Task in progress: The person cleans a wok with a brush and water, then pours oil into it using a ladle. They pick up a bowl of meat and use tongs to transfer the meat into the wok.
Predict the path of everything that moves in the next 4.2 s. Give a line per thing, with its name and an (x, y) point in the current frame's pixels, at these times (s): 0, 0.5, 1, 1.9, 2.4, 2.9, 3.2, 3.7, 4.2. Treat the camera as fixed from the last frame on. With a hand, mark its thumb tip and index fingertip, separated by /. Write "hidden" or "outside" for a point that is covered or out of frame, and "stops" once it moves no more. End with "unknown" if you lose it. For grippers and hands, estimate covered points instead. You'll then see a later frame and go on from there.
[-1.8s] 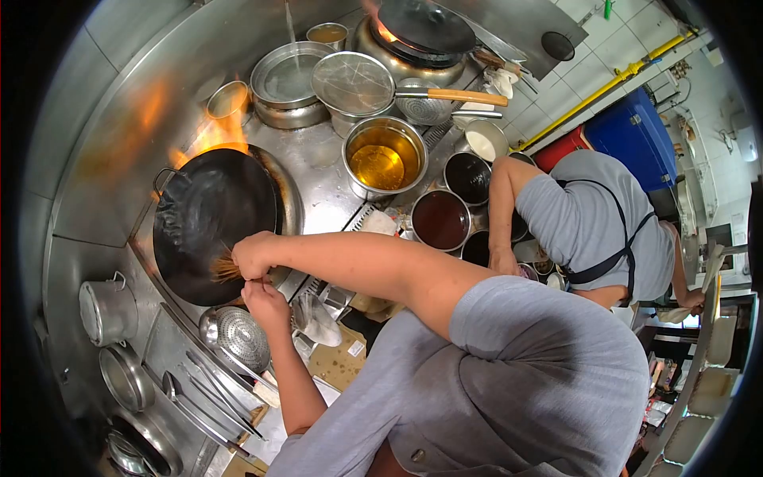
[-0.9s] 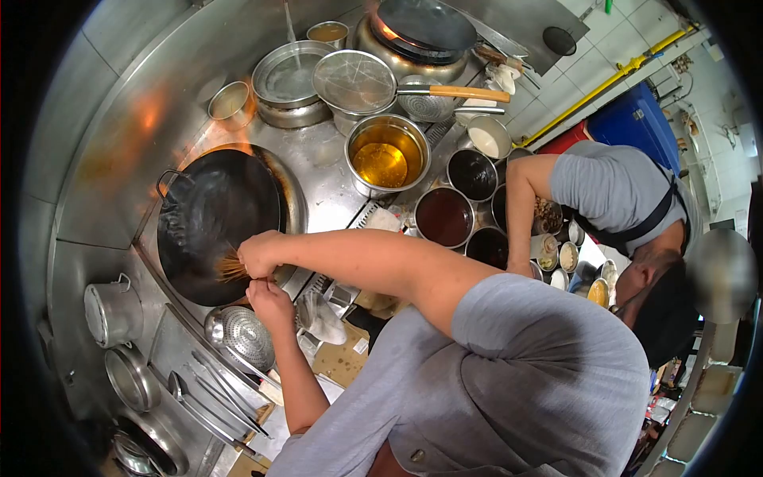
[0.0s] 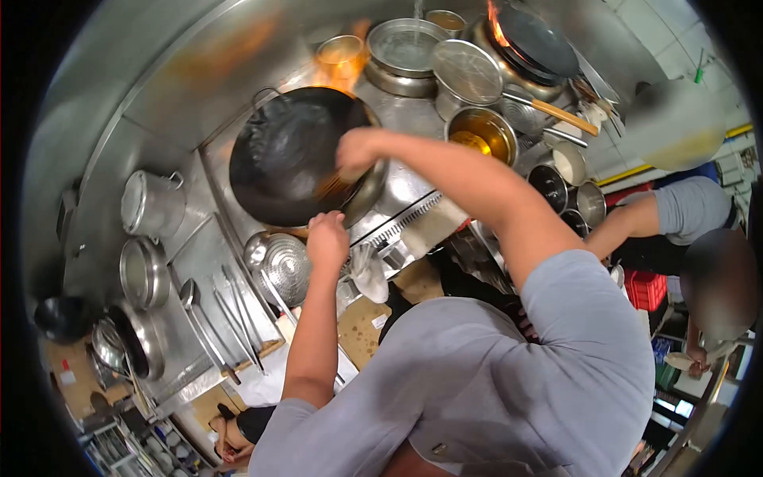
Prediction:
bamboo wok brush: (337, 181) (418, 195) (415, 205) stops
mesh strainer with wooden handle: (467, 73) (467, 73) (467, 73) (467, 73) (467, 73) (467, 73) (477, 66) (397, 68) (308, 91)
left hand: (340, 218)/(339, 217) (342, 214)/(341, 214) (343, 213)/(340, 211) (351, 273)/(342, 257) (348, 270)/(338, 253) (322, 311)/(311, 297) (327, 306)/(317, 292) (329, 297)/(320, 282) (325, 293)/(319, 283)
right hand: (345, 169)/(343, 166) (421, 230)/(423, 210) (392, 250)/(399, 210) (373, 282)/(375, 250) (469, 159)/(489, 129) (580, 145)/(588, 116) (553, 150)/(547, 148) (452, 159)/(450, 126) (339, 243)/(346, 204)

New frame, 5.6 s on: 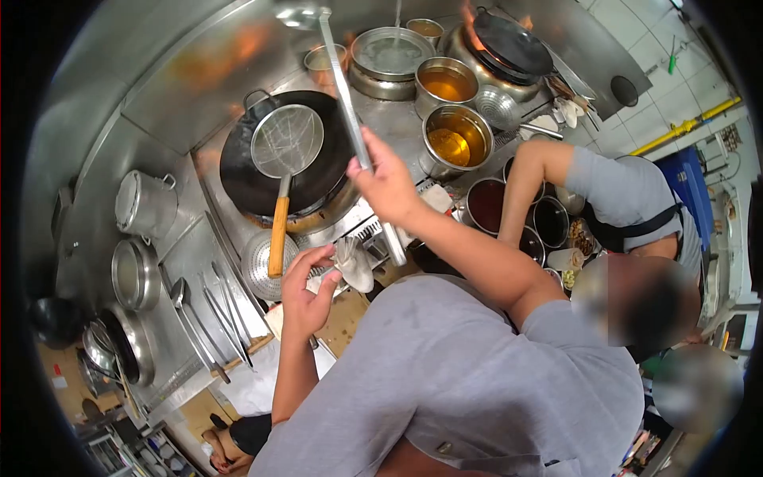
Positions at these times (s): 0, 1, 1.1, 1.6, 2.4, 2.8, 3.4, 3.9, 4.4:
long steel ladle: (300, 16) (447, 81) (448, 77) (387, 65) (294, 133) (393, 58) (450, 84) (434, 63) (307, 115)
left hand: (339, 274)/(331, 249) (332, 234)/(313, 208) (332, 235)/(313, 208) (336, 236)/(312, 208) stops
right hand: (354, 166)/(358, 128) (481, 105)/(483, 107) (487, 102)/(484, 104) (472, 100)/(447, 101) (387, 186)/(372, 164) (439, 137)/(440, 112) (482, 103)/(487, 104) (492, 91)/(491, 93) (384, 133)/(385, 139)

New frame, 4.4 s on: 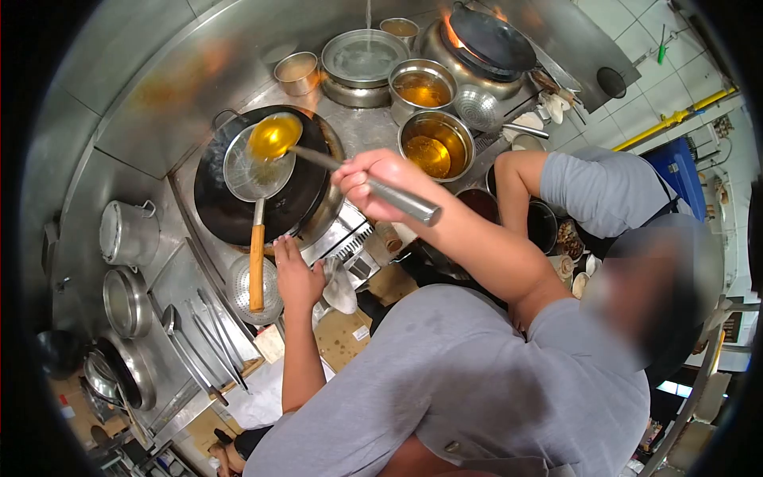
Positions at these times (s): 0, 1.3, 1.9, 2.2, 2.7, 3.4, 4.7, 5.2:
mesh strainer with wooden handle: (258, 166) (259, 163) (256, 164) (258, 163) (246, 160) (260, 154) (239, 165) (241, 154)
long steel ladle: (275, 136) (413, 94) (370, 82) (270, 148) (273, 94) (406, 94) (343, 72) (415, 97)
right hand: (346, 166)/(347, 173) (459, 110)/(460, 113) (457, 108)/(454, 111) (373, 153)/(369, 158) (382, 186)/(372, 153) (459, 103)/(461, 105) (417, 169)/(412, 135) (460, 102)/(465, 105)

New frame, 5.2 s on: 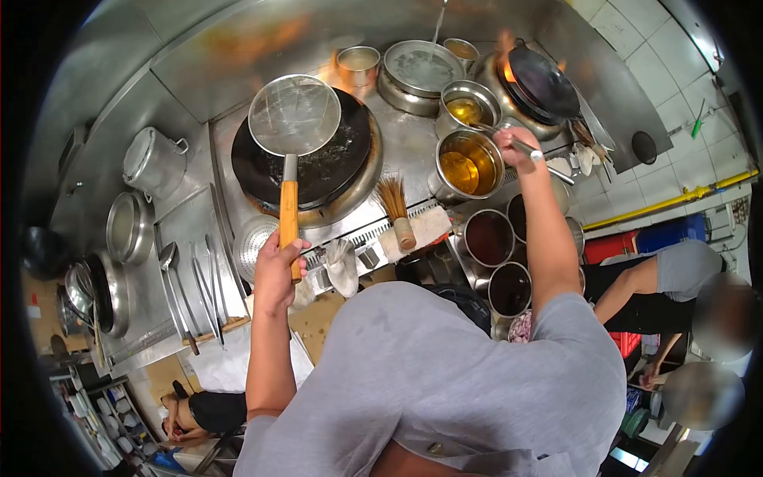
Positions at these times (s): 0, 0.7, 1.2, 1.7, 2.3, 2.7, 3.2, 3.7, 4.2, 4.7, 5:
mesh strainer with wooden handle: (294, 116) (256, 153) (282, 139) (294, 112) (265, 127) (248, 150) (259, 130) (280, 96) (268, 116) (232, 164) (250, 158)
long steel ladle: (464, 112) (379, 91) (308, 112) (464, 105) (457, 98) (350, 91) (330, 77) (464, 106) (458, 99) (356, 99) (285, 131)
left hand: (299, 241)/(296, 227) (311, 241)/(310, 233) (317, 243)/(316, 232) (304, 244)/(300, 226) (301, 240)/(297, 227) (309, 240)/(307, 225) (308, 236)/(306, 221) (294, 238)/(287, 219) (295, 239)/(289, 222) (310, 240)/(308, 227) (316, 238)/(314, 224)
right hand: (502, 127)/(506, 130) (503, 126)/(488, 127) (419, 186)/(409, 154) (496, 147)/(491, 141) (531, 125)/(528, 127) (487, 116)/(480, 120) (442, 176)/(437, 140) (497, 142)/(494, 142) (529, 127)/(527, 129) (497, 124)/(490, 125) (413, 157)/(400, 151)

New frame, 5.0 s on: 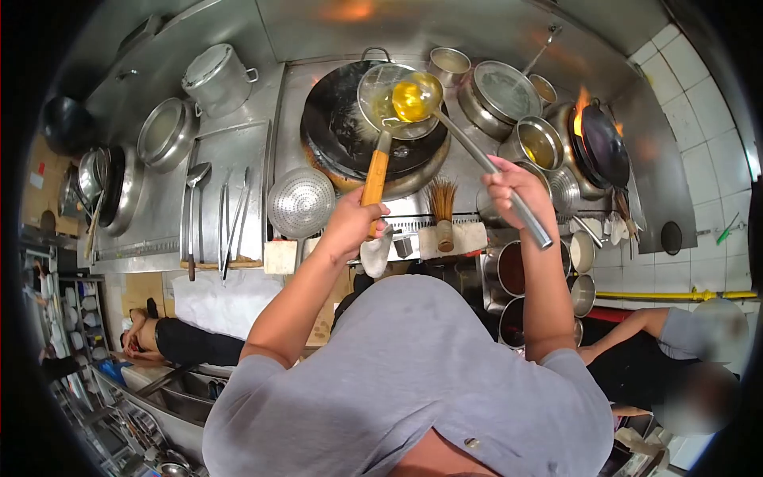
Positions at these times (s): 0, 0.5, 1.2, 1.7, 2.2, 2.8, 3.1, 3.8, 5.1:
mesh strainer with wooden handle: (397, 103) (435, 73) (408, 88) (377, 106) (378, 83) (566, 147) (576, 181) (552, 225) (552, 225)
long steel ladle: (416, 97) (540, 140) (541, 139) (464, 100) (465, 82) (478, 162) (499, 198) (475, 222) (475, 222)
left hand: (385, 207)/(384, 195) (381, 206)/(376, 185) (377, 204)/(372, 188) (372, 210)/(371, 197) (360, 206)/(358, 187) (511, 192)/(514, 190) (518, 205)/(518, 206) (419, 447)/(425, 440) (387, 476)/(384, 472)
right hand: (505, 169)/(493, 160) (565, 198)/(570, 177) (600, 186)/(596, 186) (550, 168)/(545, 171) (461, 216)/(478, 186) (447, 253)/(458, 241) (457, 305)/(477, 291) outside outside

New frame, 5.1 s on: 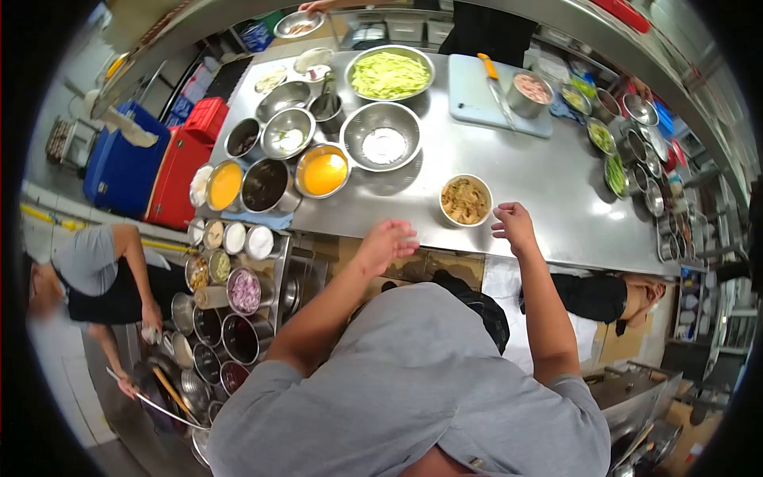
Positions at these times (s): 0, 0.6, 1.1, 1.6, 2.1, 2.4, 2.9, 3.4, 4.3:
white bowl of marinated meat: (465, 200) (468, 188) (492, 85) (491, 83) (490, 84) (490, 84) (490, 84) (490, 84) hidden
left hand: (406, 226)/(410, 226) (392, 275)/(393, 274) (388, 316)/(388, 313) (394, 342)/(396, 339) (386, 355)/(387, 352) (380, 352)/(382, 350) (385, 331)/(385, 328) (363, 397)/(367, 397) (363, 413)/(356, 402)
right hand: (496, 209)/(499, 208) (489, 190)/(493, 192) (498, 94)/(497, 92) (476, 111)/(479, 104) (464, 113)/(459, 108) (469, 114)/(466, 111) (520, 67)/(521, 59) (432, 208)/(423, 196) (358, 384)/(351, 382)

